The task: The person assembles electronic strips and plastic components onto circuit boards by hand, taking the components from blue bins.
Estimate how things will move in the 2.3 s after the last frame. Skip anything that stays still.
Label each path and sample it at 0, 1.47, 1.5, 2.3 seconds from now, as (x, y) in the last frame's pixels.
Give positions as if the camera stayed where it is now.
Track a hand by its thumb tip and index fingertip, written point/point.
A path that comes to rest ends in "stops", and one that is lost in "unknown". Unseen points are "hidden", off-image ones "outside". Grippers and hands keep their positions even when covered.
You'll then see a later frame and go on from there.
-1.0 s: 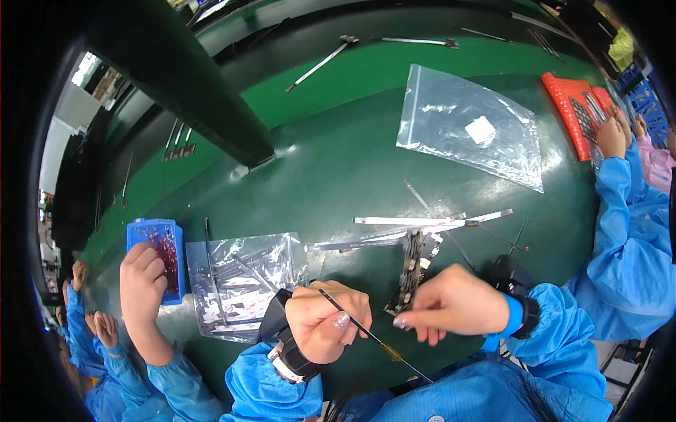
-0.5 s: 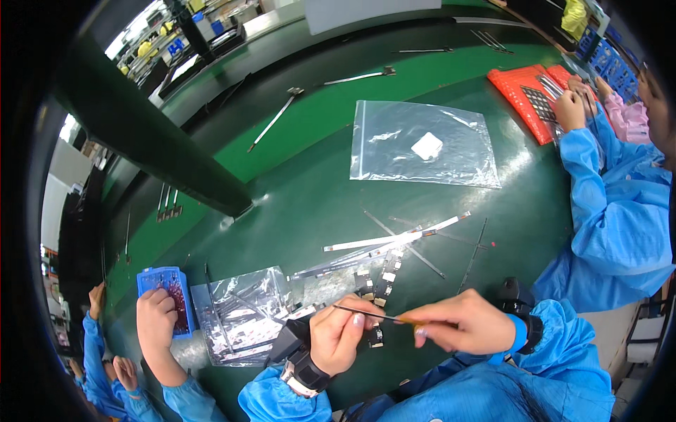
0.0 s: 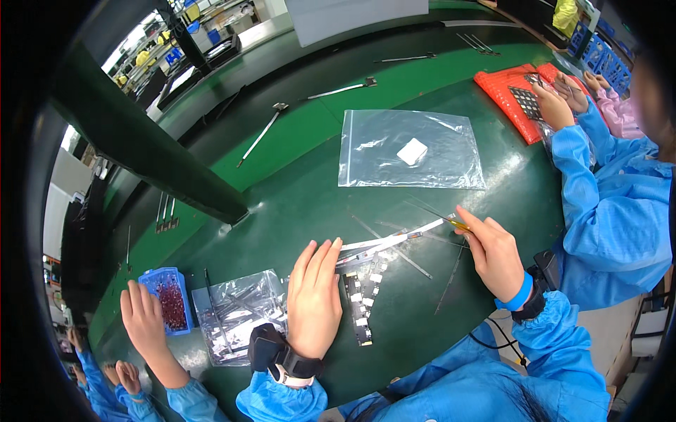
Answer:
thin black stick with yellow band: (452, 222) (434, 204) stops
bunch of white and black flex cables: (354, 254) (308, 242) (306, 242) (303, 232)
single white flex cable: (417, 231) (387, 238) (387, 239) hidden
left hand: (331, 279)/(339, 244) (300, 260)/(295, 239) (298, 259)/(292, 239) (337, 271)/(342, 242)
right hand: (473, 238)/(463, 208) (427, 245)/(418, 235) (426, 245)/(419, 235) (430, 279)/(403, 263)

